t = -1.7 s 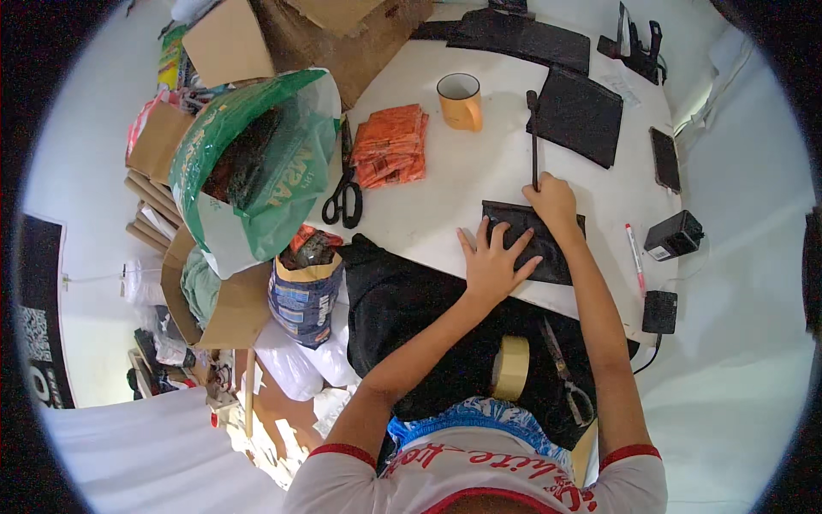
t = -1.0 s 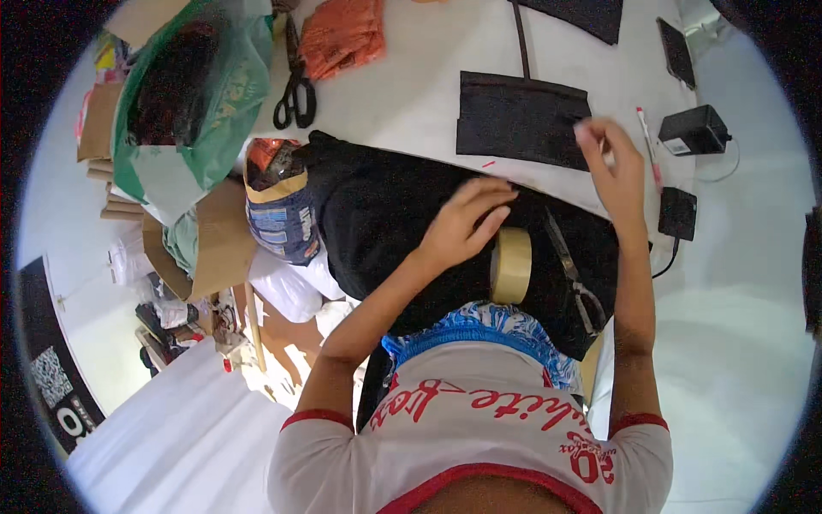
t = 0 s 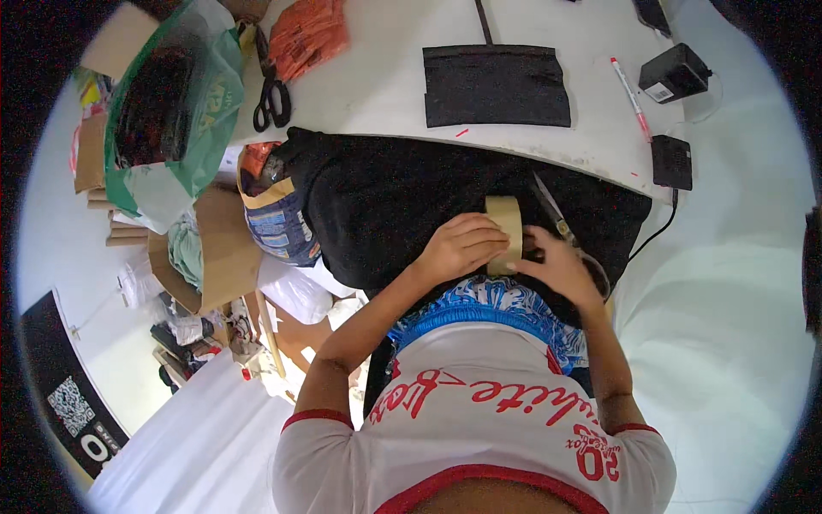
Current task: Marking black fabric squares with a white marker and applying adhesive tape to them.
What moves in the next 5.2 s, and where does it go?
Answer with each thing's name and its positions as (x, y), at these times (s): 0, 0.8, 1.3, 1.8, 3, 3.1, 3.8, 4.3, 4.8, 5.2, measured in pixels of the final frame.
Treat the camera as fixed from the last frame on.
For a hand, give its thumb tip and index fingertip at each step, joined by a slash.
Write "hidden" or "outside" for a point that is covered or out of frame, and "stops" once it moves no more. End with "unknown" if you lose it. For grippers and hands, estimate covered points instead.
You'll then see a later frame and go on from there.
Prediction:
metal tailor scissors: (565, 231) (565, 231) (565, 231) (567, 237) (614, 214) (609, 207) (591, 244) (582, 242) (577, 239) (601, 247)
left hand: (495, 253)/(506, 247) (488, 155)/(485, 146) (481, 111)/(479, 112) (478, 108)/(480, 97) (489, 113)/(491, 93) (488, 111)/(490, 91) (473, 112)/(466, 110) (491, 113)/(485, 109) (475, 77)/(471, 76) (498, 77)/(497, 76)
right hand: (511, 261)/(520, 237) (497, 270)/(511, 252) (490, 276)/(502, 255) (574, 272)/(586, 254) (652, 273)/(652, 230) (646, 268)/(645, 220) (613, 298)/(618, 257) (503, 250)/(516, 240) (581, 284)/(598, 259) (605, 301)/(627, 267)

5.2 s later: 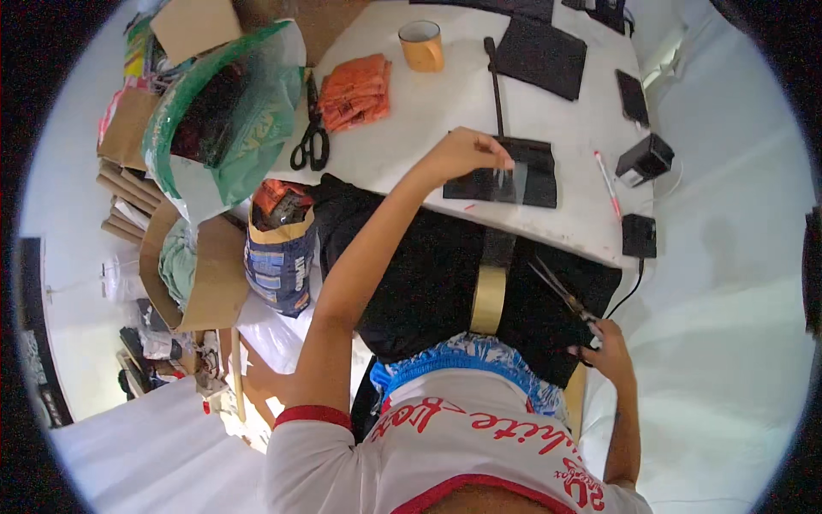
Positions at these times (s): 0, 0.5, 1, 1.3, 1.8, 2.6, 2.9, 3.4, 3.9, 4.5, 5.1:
metal tailor scissors: (574, 306) (568, 272) (563, 294) (558, 295) (577, 298) stops
long strip of clear tape: hidden (513, 210) (502, 170) (530, 187) (528, 253) (510, 179) (501, 157) (492, 149) stops
left hand: (507, 164)/(506, 163) (516, 166)/(515, 165) (504, 145)/(502, 147) (530, 192)/(527, 184) (500, 287)/(507, 272) (462, 179)/(458, 154) (463, 146)/(452, 123) (458, 143)/(446, 136) (496, 172)/(498, 144) (470, 163)/(459, 137) (483, 173)/(482, 139)
right hand: (577, 352)/(596, 322) (605, 316)/(598, 274) (579, 337)/(579, 315) (565, 333)/(576, 311) (558, 225)/(549, 218) (552, 191)/(571, 173) (541, 164)/(554, 168) (530, 157)/(540, 154) (500, 172)/(506, 147) (486, 174)/(494, 146) (495, 172)/(509, 141)

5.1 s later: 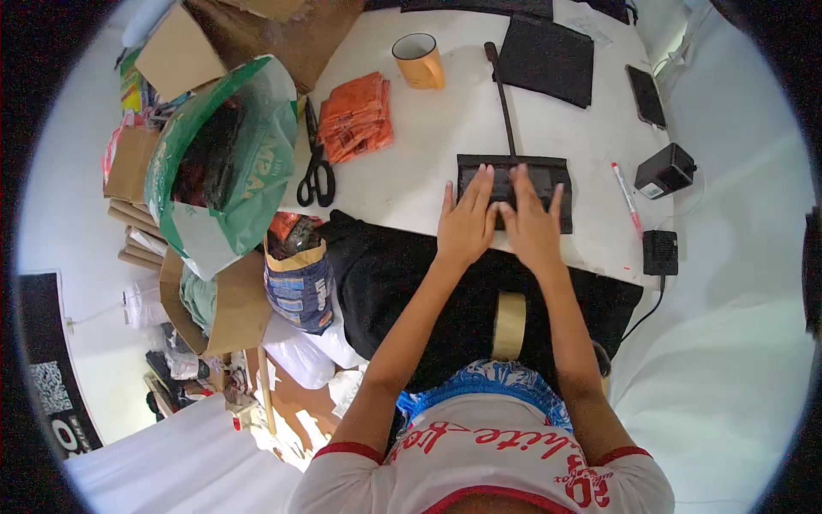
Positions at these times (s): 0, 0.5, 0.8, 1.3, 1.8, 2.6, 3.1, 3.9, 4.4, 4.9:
folded black packet: (511, 193) (520, 194) (522, 190) (528, 211) (561, 246) (427, 339) (435, 341) (440, 362) (439, 362) (458, 318)
long strip of clear tape: (505, 182) (511, 183) (514, 179) (518, 202) hidden hidden hidden hidden hidden hidden
left hand: (494, 206)/(490, 169) (472, 192)/(452, 174) (483, 190)/(456, 176) (473, 199)/(440, 172) (538, 234)/(543, 233) (402, 326)/(411, 329) (406, 336)/(411, 336) (398, 361)/(403, 359) (406, 353)/(402, 345) (416, 321)/(409, 305)
right hand: (506, 204)/(520, 168) (598, 262)/(589, 266) (541, 258)/(523, 245) (537, 229)/(536, 222) (590, 256)/(585, 236) (450, 320)/(447, 323) (456, 318)/(459, 326) (480, 336)/(469, 339) (482, 346)/(479, 345) (517, 313)/(521, 293)

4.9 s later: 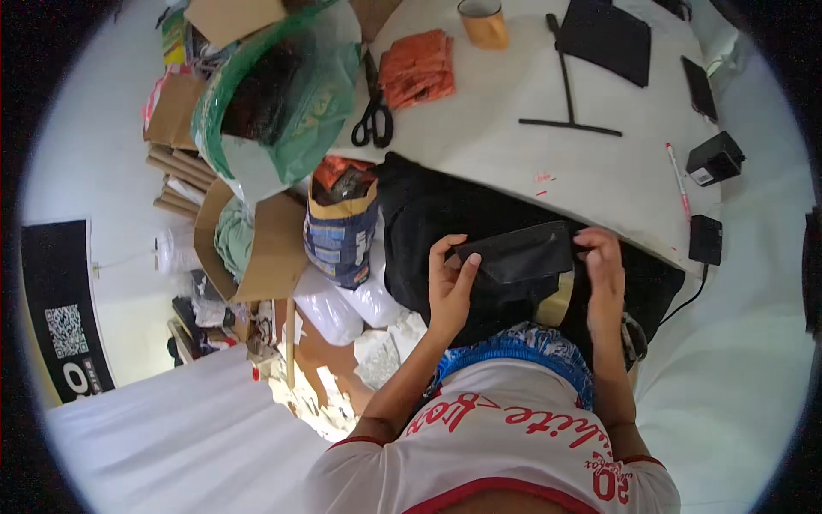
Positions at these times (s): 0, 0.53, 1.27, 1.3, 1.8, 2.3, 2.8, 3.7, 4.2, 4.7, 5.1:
folded black packet: (514, 261) (584, 193) (579, 165) (579, 166) (578, 166) (570, 161) (571, 162) (567, 155) (573, 165) stops
left hand: (472, 257)/(466, 241) (555, 158)/(557, 148) (545, 146)/(553, 117) (539, 145)/(548, 116) (600, 188)/(602, 158) (599, 185)/(596, 154) (600, 186)/(595, 159) (580, 189)/(570, 148) (563, 226)/(571, 209) (565, 261)/(565, 257) (561, 253)/(563, 236)
right hand: (576, 256)/(580, 238) (631, 179)/(635, 190) (617, 161)/(629, 164) (612, 162)/(624, 163) (594, 106)/(605, 103) (568, 108)/(580, 115) (565, 106)/(576, 114) (563, 169)/(557, 138) (601, 252)/(596, 245) (562, 301)/(570, 281) (559, 298)/(563, 286)

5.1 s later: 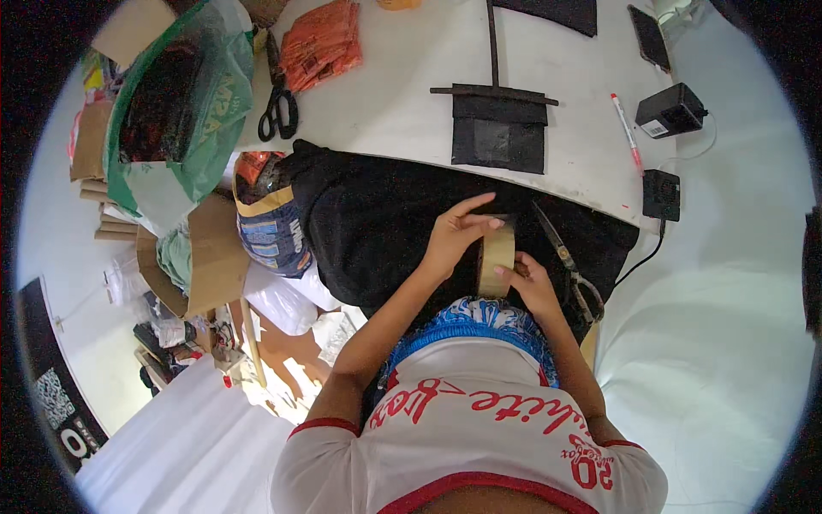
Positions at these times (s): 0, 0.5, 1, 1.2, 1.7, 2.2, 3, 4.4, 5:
metal tailor scissors: (566, 261) (566, 261) (566, 261) (571, 263) (594, 252) (570, 224) (564, 261) stops
short strip of clear tape: hidden hidden hidden hidden hidden (506, 182) (506, 160) (528, 205) (506, 120)
left hand: (495, 225)/(495, 205) (502, 183)/(492, 147) (515, 147)/(515, 124) (516, 142)/(520, 124) (514, 145)/(516, 123) (507, 148)/(511, 128) (495, 156)/(496, 130) (495, 215)/(496, 192) (479, 111)/(454, 75)
right hand: (499, 271)/(502, 256) (489, 287)/(498, 271) (551, 304)/(563, 281) (583, 317)/(592, 296) (627, 320)/(631, 266) (609, 285)/(607, 229) (575, 310)/(586, 290) (561, 197)/(565, 185) (538, 122)/(544, 120)

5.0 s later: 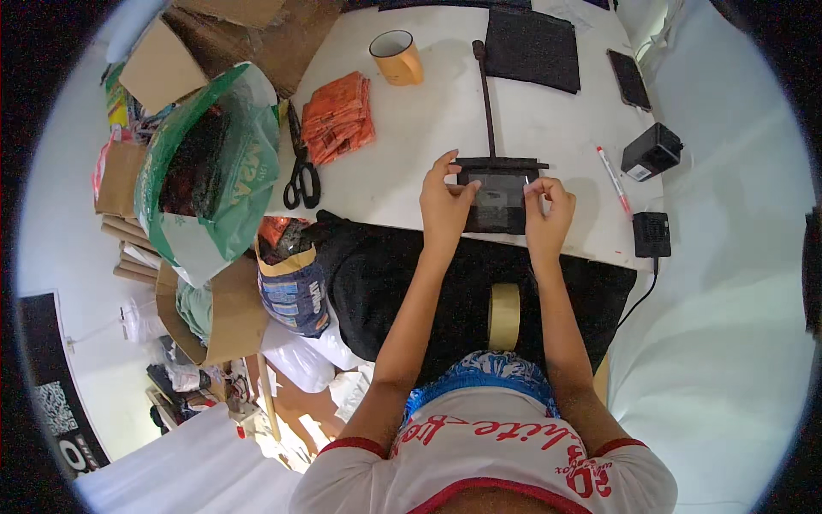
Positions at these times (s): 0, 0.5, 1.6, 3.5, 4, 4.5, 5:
folded black packet: (498, 197) (498, 197) (490, 182) (529, 201) (541, 195) (536, 192) (536, 192)
white and red marker: (613, 181) (613, 181) (613, 181) (761, 301) (580, 170) (568, 171) (573, 171)
red marker cap: hidden hidden hidden (546, 366) (525, 218) stops
left hand: (477, 185)/(454, 154) (502, 200)/(501, 170) (492, 186)/(488, 179) (544, 343)/(527, 371) (533, 217)/(519, 218) (535, 220)/(520, 217) (534, 221)/(532, 208)
right hand: (528, 189)/(533, 187) (499, 204)/(496, 184) (566, 142)/(576, 135) (776, 315)/(778, 299) (555, 159)/(565, 165) (547, 163)/(559, 169) (548, 163)/(560, 170)

